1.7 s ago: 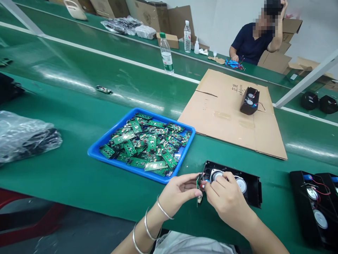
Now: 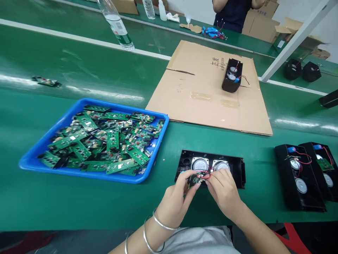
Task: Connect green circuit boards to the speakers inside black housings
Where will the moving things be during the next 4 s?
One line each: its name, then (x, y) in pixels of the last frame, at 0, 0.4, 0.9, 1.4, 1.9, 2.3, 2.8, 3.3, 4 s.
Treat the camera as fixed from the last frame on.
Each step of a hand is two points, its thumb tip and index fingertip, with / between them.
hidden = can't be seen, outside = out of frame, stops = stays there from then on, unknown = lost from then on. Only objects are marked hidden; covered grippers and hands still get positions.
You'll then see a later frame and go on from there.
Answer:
green circuit board: (196, 179) (195, 179) (197, 180) (198, 183) (192, 174) (197, 171) (198, 170) (197, 172) (199, 177)
left hand: (196, 183)/(198, 173) (195, 182)/(200, 174) (197, 184)/(203, 174) (197, 183)/(206, 178) (192, 178)/(193, 168) (195, 175)/(197, 166) (195, 175)/(198, 166) (198, 175)/(202, 166) (196, 180)/(205, 175)
right hand: (208, 180)/(204, 182) (209, 179)/(205, 182) (208, 179)/(204, 182) (205, 177)/(205, 183) (215, 175)/(214, 169) (208, 177)/(202, 179) (207, 174)/(203, 175) (205, 175)/(202, 176) (204, 176)/(201, 170)

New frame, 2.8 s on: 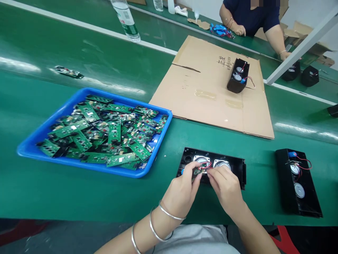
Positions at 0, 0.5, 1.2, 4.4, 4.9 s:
black speaker housing: (238, 75) (238, 75) (238, 75) hidden (212, 175)
green circuit board: (200, 169) (200, 171) (201, 176) hidden hidden
left hand: (197, 174)/(201, 164) (200, 173)/(205, 165) (198, 178)/(207, 175) unknown

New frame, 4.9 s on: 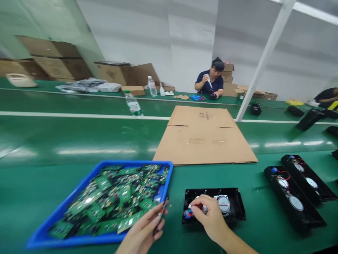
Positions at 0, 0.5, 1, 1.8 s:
green circuit board: hidden (169, 222) (174, 217) (179, 217)
right hand: (192, 207)/(189, 212) (191, 216)/(189, 223) (187, 216)/(184, 220) (189, 218)/(188, 229)

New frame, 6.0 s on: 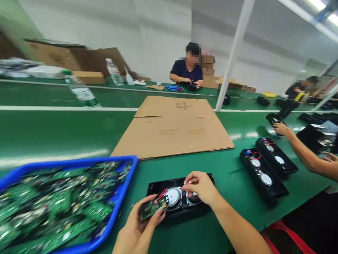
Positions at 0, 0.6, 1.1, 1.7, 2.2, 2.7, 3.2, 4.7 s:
green circuit board: (153, 207) (165, 200) (166, 198) (165, 199) (167, 202) (169, 200) (168, 200) (169, 197)
left hand: (158, 207)/(156, 199) (169, 201)/(169, 193) (170, 202)/(171, 192) (169, 202)/(171, 192) (170, 203)/(176, 193) (171, 202)/(177, 192) (173, 198)/(175, 192) (174, 200)/(175, 191)
right hand: (177, 189)/(183, 186) (181, 190)/(183, 190) (176, 197)/(175, 202) (176, 196)/(176, 202) (176, 196)/(173, 193) (177, 198)/(172, 197) (200, 153)/(199, 143) (181, 197)/(176, 204)

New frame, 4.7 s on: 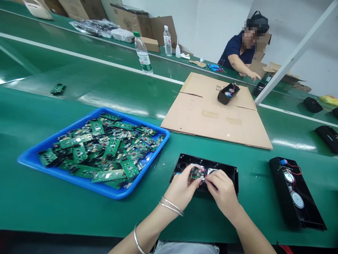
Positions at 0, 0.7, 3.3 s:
black speaker housing: (228, 93) (228, 93) (217, 176)
left hand: (201, 178)/(203, 171) (202, 179)/(206, 174) (189, 168)/(195, 160)
right hand: (207, 179)/(201, 183) (203, 179)/(201, 176) (219, 187)/(214, 183)

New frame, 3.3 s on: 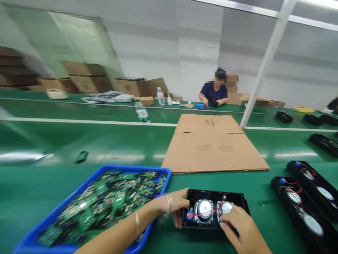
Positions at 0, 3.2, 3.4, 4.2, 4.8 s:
green circuit board: (82, 157) hidden (189, 216) (182, 217) (184, 222)
right hand: (222, 224)/(217, 220) (193, 219)/(192, 221) (201, 214)/(197, 219) (195, 212)/(191, 220) (192, 216)/(189, 228)

